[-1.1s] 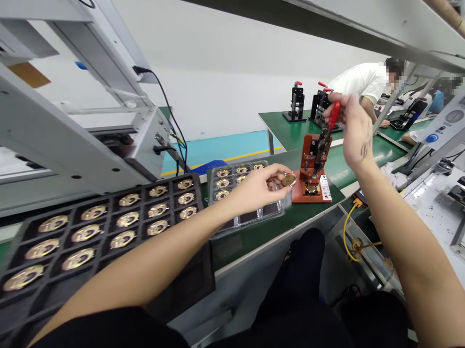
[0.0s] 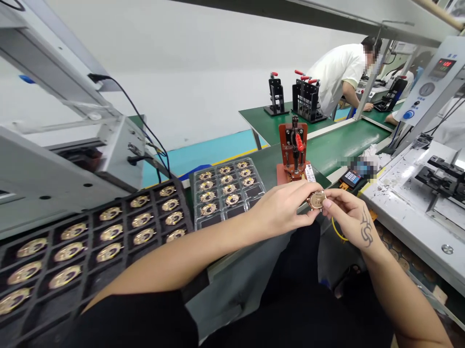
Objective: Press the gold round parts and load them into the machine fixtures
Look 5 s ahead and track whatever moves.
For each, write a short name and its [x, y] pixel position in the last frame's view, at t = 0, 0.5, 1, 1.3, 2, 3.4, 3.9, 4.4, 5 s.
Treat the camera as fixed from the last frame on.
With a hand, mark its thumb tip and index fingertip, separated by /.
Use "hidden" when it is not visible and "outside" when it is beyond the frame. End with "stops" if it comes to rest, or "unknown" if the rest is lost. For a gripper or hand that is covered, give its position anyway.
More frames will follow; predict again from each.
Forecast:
gold round part: [317, 200] [296, 218] [111, 270] [137, 261] [139, 256] hidden hidden hidden hidden
gold round part: [232, 199] [232, 199] [232, 199] [232, 199] [270, 187] outside outside outside outside
gold round part: hidden hidden hidden hidden hidden outside outside outside [425, 221]
left hand: [316, 206]/[322, 196] [306, 215]/[299, 209] [133, 258]/[137, 260] [170, 242]/[167, 247] [272, 187]/[269, 189] outside outside outside [425, 232]/[432, 220]
right hand: [324, 200]/[318, 197] [319, 222]/[316, 213] [318, 230]/[318, 224] [325, 235]/[323, 229] [347, 230]/[341, 228] outside outside outside outside

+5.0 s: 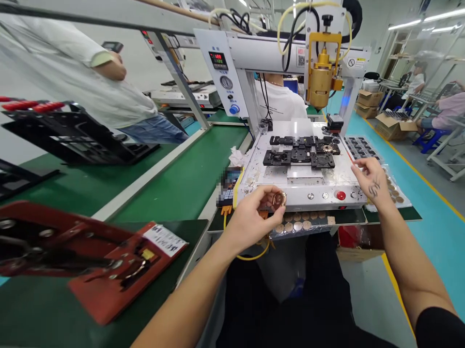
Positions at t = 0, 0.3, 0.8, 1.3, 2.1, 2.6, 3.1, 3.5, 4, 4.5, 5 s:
gold round part: [279, 199] [301, 232] [299, 236] [300, 235] [288, 239] [286, 243] [290, 247] [289, 248] [293, 247] [287, 247] [281, 247]
small brown disc: hidden hidden hidden [314, 238] [311, 236] [307, 243] [293, 248] [289, 248] [292, 248] [287, 247] [281, 248]
left hand: [283, 207]/[283, 194] [302, 241]/[304, 231] [301, 247]/[304, 236] [303, 243]/[305, 234] [292, 240]/[299, 230] [288, 245]/[298, 231] [290, 247]/[299, 233] [291, 248]/[300, 234] [294, 250]/[303, 235] [295, 255]/[291, 226] [290, 252]/[289, 247]
right hand: [352, 165]/[351, 163] [352, 196]/[357, 197] [309, 228]/[305, 223] [320, 241]/[319, 242] [317, 234]/[320, 234] [313, 238]/[319, 248] [302, 244]/[309, 251] [301, 244]/[307, 252] [302, 245]/[308, 251] [298, 249]/[295, 247] [292, 245]/[293, 243]

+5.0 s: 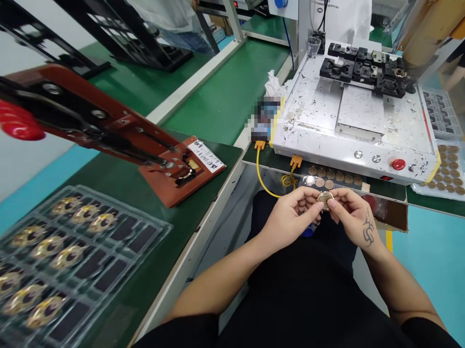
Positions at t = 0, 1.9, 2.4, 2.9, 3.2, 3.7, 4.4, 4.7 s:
gold round part: [186, 176] [143, 181] [110, 188] outside hidden hidden [1, 288] [36, 283]
gold round part: [325, 199] [196, 159] [180, 163] [173, 170] [168, 174] stops
small brown disc: [325, 200] [147, 172] [143, 172] [116, 184] [96, 193] hidden hidden hidden
red-handled toggle press lever: [18, 122] [18, 122] [18, 122] [18, 122] [18, 122] outside outside outside
left hand: [327, 206]/[324, 200] [160, 179]/[160, 178] [154, 185]/[156, 181] [36, 237]/[47, 216] outside outside [103, 258]/[90, 231] [121, 257]/[113, 232]
right hand: [328, 200]/[326, 198] [207, 167]/[202, 155] [189, 169]/[184, 162] unknown

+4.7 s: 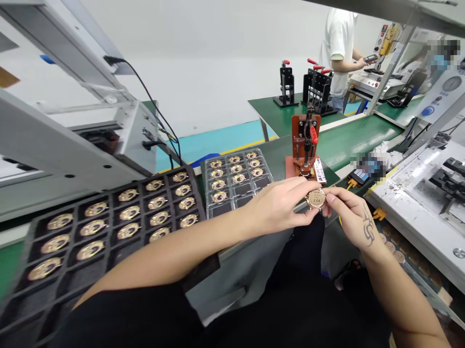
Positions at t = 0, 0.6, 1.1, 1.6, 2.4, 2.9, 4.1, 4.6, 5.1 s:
gold round part: [316, 198] [318, 202] [318, 204] [319, 207] [129, 232] [153, 231] hidden hidden hidden
gold round part: [219, 196] [219, 196] [219, 196] [219, 196] [219, 196] [219, 196] outside outside outside
left hand: [316, 205]/[322, 194] [316, 209]/[323, 198] [316, 210]/[323, 200] [318, 214]/[325, 202] [151, 229]/[155, 228] [181, 214]/[183, 216] [437, 219]/[458, 218] outside outside
right hand: [327, 195]/[317, 197] [328, 199]/[318, 201] [329, 201]/[319, 203] [326, 206]/[322, 203] [321, 224]/[320, 217] [325, 226]/[323, 220] [443, 244]/[451, 232] outside outside

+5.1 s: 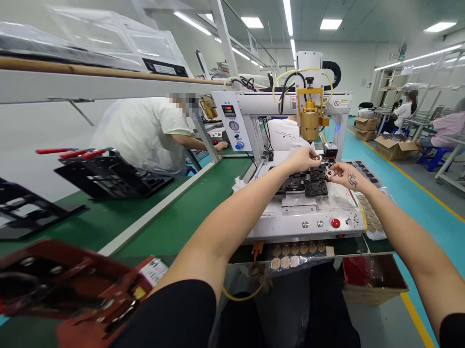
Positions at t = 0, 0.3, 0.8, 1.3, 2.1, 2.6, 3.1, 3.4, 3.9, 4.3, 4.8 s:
gold round part: [317, 158] [290, 166] [263, 194] [264, 244] [291, 271] [293, 271] [289, 272] [283, 278] [280, 284] [282, 287] [285, 286]
gold round part: [331, 172] [321, 174] [320, 175] [305, 175] stops
small brown disc: hidden hidden hidden hidden hidden [307, 273] [307, 266] [302, 270] [299, 280] [284, 288] [285, 287]
left hand: [319, 163]/[316, 161] [298, 173]/[295, 167] [267, 204]/[267, 194] [269, 252]/[269, 234] [292, 282]/[295, 271] [294, 279]/[297, 268] [293, 284]/[290, 266] [280, 280]/[286, 266] [274, 285]/[286, 268] [275, 288]/[287, 269] [278, 289]/[290, 270]
right hand: [328, 178]/[331, 173] [320, 178]/[321, 175] [319, 175]/[320, 176] [351, 203]/[354, 200] [299, 261]/[296, 259] [310, 275]/[308, 277] [306, 266]/[308, 262] [303, 267]/[308, 267] [300, 273]/[307, 283] [287, 281]/[296, 291] [290, 282]/[298, 290]

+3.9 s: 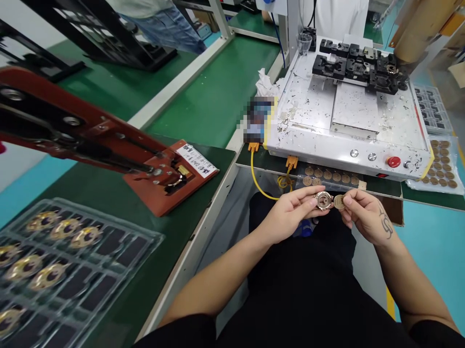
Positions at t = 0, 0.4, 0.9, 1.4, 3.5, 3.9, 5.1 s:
gold round part: [323, 200] [324, 203] [326, 203] [324, 200] [216, 168] [186, 163] [163, 183]
gold round part: [175, 183] [175, 183] [175, 183] [175, 183] [175, 183] [169, 174] hidden
small brown disc: [339, 202] [325, 204] [326, 204] [324, 199] [193, 177] [168, 169] [108, 206]
left hand: [320, 200]/[327, 188] [323, 203]/[329, 190] [326, 206]/[332, 192] [324, 209]/[328, 190] outside [179, 181]/[178, 169] unknown
right hand: [344, 197]/[344, 206] [331, 200]/[334, 209] [332, 201]/[336, 209] [327, 203]/[327, 198] [223, 177]/[221, 161] [190, 171]/[186, 161] unknown

